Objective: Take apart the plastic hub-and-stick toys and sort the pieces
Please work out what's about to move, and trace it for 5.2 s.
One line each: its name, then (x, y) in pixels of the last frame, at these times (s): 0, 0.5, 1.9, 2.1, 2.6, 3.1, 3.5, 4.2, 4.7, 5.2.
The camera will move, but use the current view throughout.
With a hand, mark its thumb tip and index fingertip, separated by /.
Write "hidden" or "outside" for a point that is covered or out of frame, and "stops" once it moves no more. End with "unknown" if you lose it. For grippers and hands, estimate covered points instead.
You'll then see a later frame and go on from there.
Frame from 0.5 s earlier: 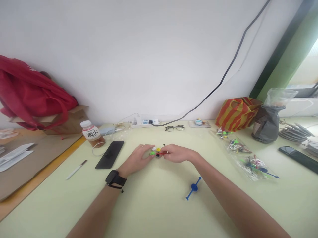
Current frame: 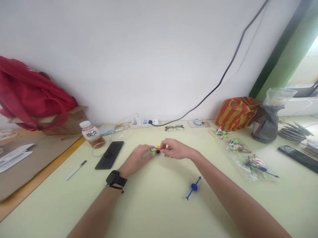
red plastic stick: (160, 149) (163, 141) (176, 147) (176, 147) hidden hidden hidden hidden (177, 156) (176, 157)
red round hub: (157, 148) hidden (151, 157) stops
blue plastic stick: (194, 188) (194, 188) (194, 188) (190, 191) (165, 151) (160, 146) (163, 143) (164, 155) stops
blue round hub: (194, 187) (194, 187) (194, 187) (193, 187) (166, 152) (160, 149) (160, 155) (158, 158) (158, 158) hidden
green plastic stick: (174, 151) (174, 151) (174, 151) (174, 151) hidden hidden hidden hidden (175, 155) (173, 157)
left hand: (155, 155)/(156, 148) (156, 154)/(156, 146) (161, 159)/(164, 146) (160, 159)/(164, 148) (155, 149)/(157, 140) (162, 155)/(162, 156) (160, 157)/(158, 159) (157, 159)/(158, 145) (155, 154)/(155, 144) (159, 159)/(161, 146)
right hand: (162, 152)/(163, 152) (164, 144)/(166, 146) (191, 185)/(186, 172) (199, 193)/(192, 184) (168, 155)/(167, 153) (162, 154)/(164, 152) (164, 149)/(163, 149) (178, 150)/(174, 149) (177, 153)/(172, 151) (175, 152)/(172, 150)

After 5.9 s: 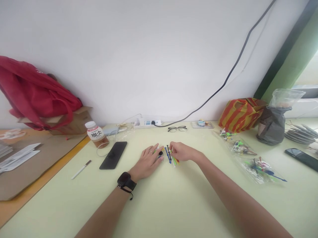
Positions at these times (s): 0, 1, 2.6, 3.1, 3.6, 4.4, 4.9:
red plastic stick: (177, 159) (169, 156) stops
green plastic stick: (175, 161) (166, 160) hidden hidden hidden (164, 158) hidden
yellow plastic stick: (176, 161) (167, 158) hidden hidden hidden (165, 156) hidden
clear plastic toy bag: (226, 136) (226, 136) (224, 135) (229, 131) (205, 136) (192, 153) (187, 143)
left hand: (162, 159)/(164, 148) (169, 166)/(165, 144) (172, 140)/(171, 132) (169, 132)/(170, 130) (165, 144)/(160, 142) (168, 142)/(161, 140) (188, 155)/(187, 139)
right hand: (173, 156)/(171, 152) (168, 148)/(163, 146) (231, 135)/(230, 134) (238, 129)/(237, 128) (208, 130)/(208, 130) (191, 142)/(190, 140) (189, 127)/(188, 128)

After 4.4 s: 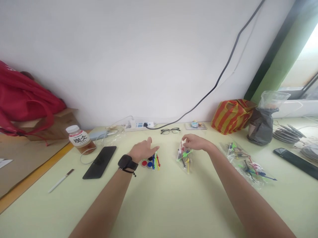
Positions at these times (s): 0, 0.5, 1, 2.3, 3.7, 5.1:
clear plastic toy bag: (184, 157) (178, 149) hidden hidden hidden hidden
black round hub: hidden hidden hidden (173, 154) (160, 154) (161, 153)
white plastic stick: hidden hidden hidden (187, 166) (181, 160) hidden
left hand: (160, 147)/(153, 144) (179, 161)/(179, 143) (182, 160)/(179, 153) (173, 157)/(176, 143) (161, 150)/(161, 149) (153, 153)/(147, 152)
right hand: (184, 145)/(183, 143) (181, 131)/(180, 132) unknown

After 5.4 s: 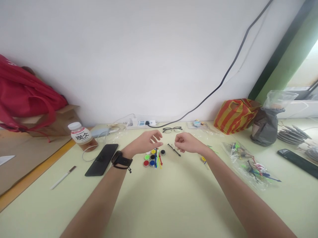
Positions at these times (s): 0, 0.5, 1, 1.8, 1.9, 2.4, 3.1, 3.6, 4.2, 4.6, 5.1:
white plastic stick: (173, 144) (173, 142) (175, 147) (179, 156) (179, 156) (179, 156) (179, 156) (179, 156) hidden hidden hidden
white round hub: hidden (172, 144) (171, 147) (170, 152) stops
yellow plastic stick: (205, 162) (205, 162) (205, 162) (205, 162) (205, 162) (203, 159) (186, 144) (178, 146) (172, 137) (181, 154) (181, 154)
yellow round hub: (203, 159) (203, 159) (203, 159) (203, 159) (203, 159) (203, 158) (187, 146) (178, 146) (171, 139) (170, 160) (165, 156)
left hand: (163, 144)/(162, 140) (174, 146)/(170, 147) (173, 154)/(175, 154) (165, 155)/(168, 152) (167, 154)/(171, 152) (167, 153)/(170, 150) (168, 152)/(169, 146) (165, 152)/(166, 148) (171, 146)/(172, 146) (170, 163)/(170, 163) (167, 159)/(168, 153)
right hand: (177, 147)/(178, 146) (174, 143)/(175, 143) (177, 149)/(175, 147) (187, 149)/(185, 148) (198, 151)/(196, 148) (207, 158)/(202, 155) (188, 149)/(191, 147) (181, 147)/(178, 145) (173, 143)/(173, 142) (183, 149)/(179, 146) (210, 164)/(205, 158)

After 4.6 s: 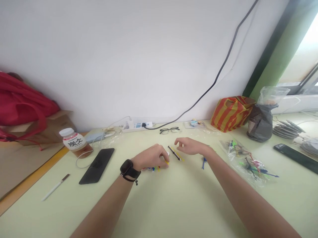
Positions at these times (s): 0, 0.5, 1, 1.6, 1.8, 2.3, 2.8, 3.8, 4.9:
yellow round hub: (167, 163) (162, 158) stops
blue plastic stick: (204, 163) (205, 160) (204, 160) (187, 146) (175, 143) (170, 142) (170, 139) (180, 154) (180, 154)
blue round hub: (205, 159) (205, 158) (205, 158) (187, 147) (176, 145) (170, 144) (168, 147) (167, 158) (167, 158)
red plastic stick: (200, 152) (200, 152) (200, 152) hidden hidden hidden hidden (201, 148) (181, 153)
red round hub: hidden hidden hidden hidden hidden hidden hidden (201, 148) (180, 167)
left hand: (168, 166)/(168, 165) (165, 162)/(166, 155) (163, 160)/(164, 155) (164, 160)/(165, 151) (171, 154)/(171, 143) (171, 146)/(173, 143) (169, 150)/(169, 149) (165, 158)/(165, 152) (182, 174)/(181, 172)
right hand: (181, 150)/(177, 147) (209, 164)/(204, 158) (211, 162)/(207, 159) (186, 154)/(186, 145) (172, 151)/(174, 143) (171, 144)/(169, 141) (173, 146)/(171, 146) (202, 151)/(201, 149) (179, 149)/(179, 148)

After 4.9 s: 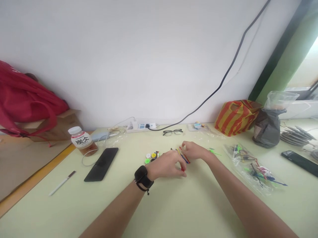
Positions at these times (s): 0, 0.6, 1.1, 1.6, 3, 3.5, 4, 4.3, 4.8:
black plastic stick: hidden (174, 156) hidden hidden (176, 158) (176, 158) (176, 158) (176, 161) (176, 166)
yellow plastic stick: (182, 158) (182, 158) (182, 158) (182, 158) (182, 158) (182, 158) (182, 158) (182, 158) (177, 170)
red round hub: (183, 169) (169, 169) (166, 167) stops
green plastic stick: (214, 152) (214, 152) (214, 152) (214, 152) (172, 137) (181, 141) (178, 150) (178, 155) (180, 167)
green round hub: (212, 151) (212, 151) (212, 151) (212, 151) (172, 137) (175, 155) (173, 159) (172, 162) (171, 166)
left hand: (185, 176)/(185, 174) (165, 165)/(164, 162) (164, 160)/(163, 158) (161, 161)/(162, 164) (174, 142)/(175, 138) (177, 158)/(175, 158) (175, 171)/(178, 165) (176, 166)/(175, 164) (155, 149)/(151, 150)
right hand: (182, 151)/(182, 150) (176, 157)/(175, 156) (168, 173)/(174, 167) (167, 161)/(164, 159) (174, 141)/(174, 140) (182, 146)/(179, 144) (178, 153)/(175, 151) (177, 157)/(173, 157) (174, 159)/(171, 156)

